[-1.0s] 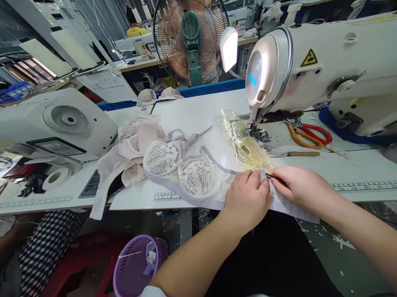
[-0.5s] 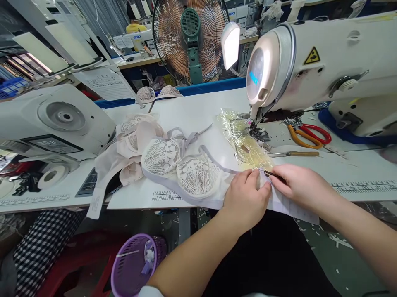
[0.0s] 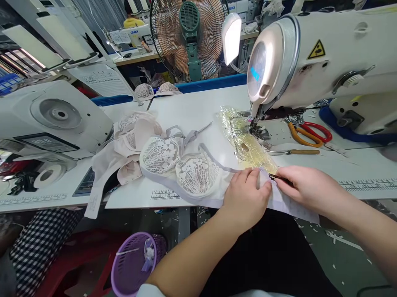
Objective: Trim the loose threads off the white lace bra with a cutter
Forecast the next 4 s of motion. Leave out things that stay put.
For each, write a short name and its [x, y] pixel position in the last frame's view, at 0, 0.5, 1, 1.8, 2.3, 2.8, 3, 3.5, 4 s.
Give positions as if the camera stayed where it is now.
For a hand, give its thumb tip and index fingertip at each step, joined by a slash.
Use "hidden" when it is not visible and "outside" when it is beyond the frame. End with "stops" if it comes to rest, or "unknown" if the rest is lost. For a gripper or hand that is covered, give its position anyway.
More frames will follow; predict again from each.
white lace bra with lavender band: [199, 174] [198, 174] [198, 175] [198, 175] [198, 175] [198, 175] [197, 174] [198, 174] [199, 159]
black razor blade cutter: [276, 177] [273, 175] [274, 174] [280, 180] [283, 186] [281, 184] [284, 187] [286, 187] [283, 201]
left hand: [267, 190]/[269, 182] [266, 190]/[268, 181] [266, 189]/[268, 181] [266, 190]/[269, 182] [265, 190]/[270, 181] [267, 190]/[270, 181] [267, 189]/[270, 181] [267, 191]/[270, 182] [253, 178]/[262, 166]
right hand: [276, 181]/[284, 188] [273, 179]/[283, 187] [274, 177]/[285, 185] [280, 183]/[289, 192] [283, 188]/[294, 196] [281, 186]/[291, 195] [285, 191]/[295, 199] [286, 191]/[298, 199] [287, 202]/[279, 203]

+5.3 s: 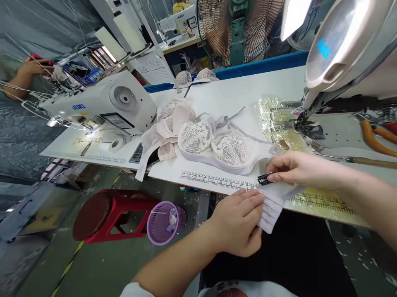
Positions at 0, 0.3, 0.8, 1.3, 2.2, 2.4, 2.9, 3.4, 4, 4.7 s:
white lace bra with lavender band: [232, 148] [233, 149] [234, 149] [234, 150] [235, 150] [235, 150] [235, 149] [236, 152] [233, 153] [239, 154]
black razor blade cutter: [265, 179] [265, 180] [265, 181] [266, 182] [267, 183] [266, 183] [268, 181] [315, 191] [388, 208] [388, 208]
left hand: [262, 229]/[267, 211] [267, 217]/[267, 208] [265, 216]/[269, 206] [265, 215]/[269, 207] [265, 216]/[269, 207] [265, 215]/[270, 206] [273, 221]/[270, 206] [270, 219]/[271, 203] [256, 196]/[251, 190] [268, 202]/[261, 200]
right hand: [267, 179]/[271, 183] [267, 180]/[270, 183] [267, 181]/[274, 183] [269, 182]/[275, 184] [270, 184]/[277, 185] [269, 184]/[276, 186] [271, 181]/[279, 183] unknown

